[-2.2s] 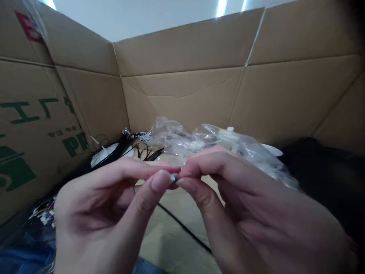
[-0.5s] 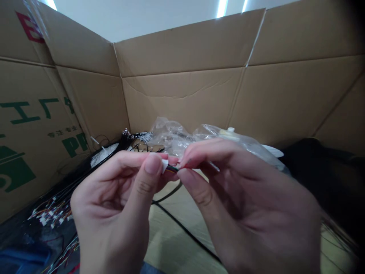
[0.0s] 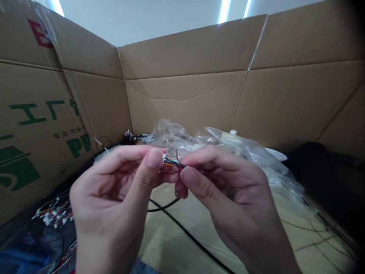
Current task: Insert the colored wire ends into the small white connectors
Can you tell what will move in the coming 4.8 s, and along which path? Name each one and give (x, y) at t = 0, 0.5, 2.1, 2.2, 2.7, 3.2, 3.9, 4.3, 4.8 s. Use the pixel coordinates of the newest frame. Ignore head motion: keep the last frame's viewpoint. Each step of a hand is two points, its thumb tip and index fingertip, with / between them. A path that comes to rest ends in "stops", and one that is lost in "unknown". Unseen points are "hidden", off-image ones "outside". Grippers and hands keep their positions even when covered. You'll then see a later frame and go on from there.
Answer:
black cable with colored wires and white connector: (173, 164) (182, 172) (184, 167) (186, 167) (220, 145) (226, 141) (214, 141) (214, 139) (209, 140)
left hand: (161, 143)/(163, 152) (176, 155)/(175, 164) (175, 153)/(177, 157) (175, 149)/(177, 154) (216, 129)/(213, 133) (224, 131)/(229, 135) (211, 123)/(215, 128) (224, 115)/(216, 120) (208, 121)/(214, 125)
right hand: (174, 166)/(175, 175) (190, 167)/(186, 179) (183, 178)/(183, 179) (194, 167)/(199, 172) (221, 144)/(219, 150) (226, 138)/(228, 145) (212, 133)/(213, 134) (212, 131)/(212, 133) (206, 137)/(212, 138)

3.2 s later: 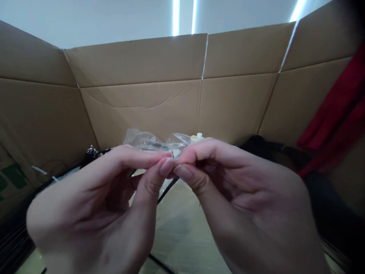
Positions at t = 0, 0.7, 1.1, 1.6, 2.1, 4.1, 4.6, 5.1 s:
black cable with colored wires and white connector: (174, 167) (159, 169) (157, 167) (153, 168) (179, 189) outside outside outside
left hand: (170, 153)/(173, 161) (157, 142)/(159, 150) (161, 136)/(162, 138) (152, 140)/(159, 145) (184, 158)/(187, 168) outside outside outside
right hand: (177, 158)/(175, 174) (156, 158)/(156, 160) (155, 155)/(155, 159) (147, 166)/(153, 168) (181, 179)/(185, 183) outside outside outside

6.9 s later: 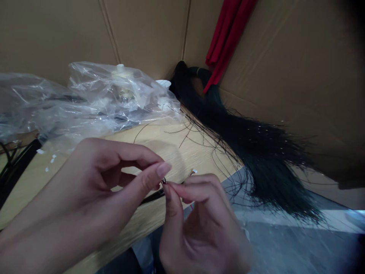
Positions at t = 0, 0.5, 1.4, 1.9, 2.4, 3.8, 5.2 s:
black cable with colored wires and white connector: (164, 183) (157, 184) (158, 175) (145, 163) (150, 168) (137, 167) (129, 170)
left hand: (169, 174)/(180, 179) (163, 167)/(171, 169) (160, 158)/(166, 170) (155, 145)/(158, 155) (157, 151)/(158, 167) (146, 154)/(147, 166) (136, 154)/(141, 164)
right hand: (177, 184)/(169, 198) (159, 184)/(162, 182) (171, 176)/(165, 183) (143, 169)/(144, 170) (163, 173)/(159, 174) (137, 172)/(135, 185) (134, 159)/(142, 160)

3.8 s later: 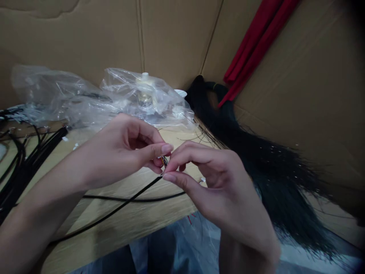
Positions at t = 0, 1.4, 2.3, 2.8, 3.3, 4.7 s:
right hand: (164, 168)/(164, 178) (168, 157)/(168, 159) unknown

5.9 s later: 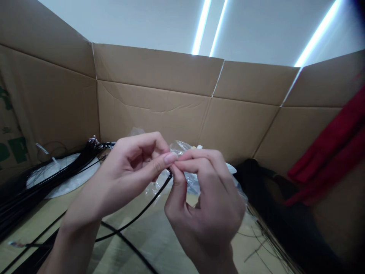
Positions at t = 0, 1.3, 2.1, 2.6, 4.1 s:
black cable with colored wires and white connector: (170, 173) (185, 170) (178, 166) (186, 167) (177, 176)
left hand: (180, 156)/(170, 171) (183, 154)/(176, 163) (176, 149)/(177, 158) (181, 149)/(187, 153) (161, 153)/(147, 150)
right hand: (181, 168)/(171, 174) (195, 173)/(193, 169) (180, 157)/(177, 157) (191, 157)/(186, 165) (182, 170)/(176, 182)

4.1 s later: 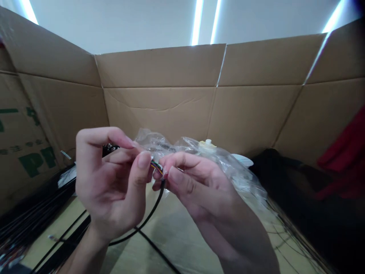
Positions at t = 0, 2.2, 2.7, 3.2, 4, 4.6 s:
black cable with colored wires and white connector: (159, 170) (66, 261) (58, 262) (64, 266) (69, 262) (72, 259)
left hand: (146, 150)/(128, 149) (64, 240)/(47, 273) (62, 241)/(41, 267) (59, 242)/(36, 273) (71, 248)/(76, 256) (78, 229)/(86, 247)

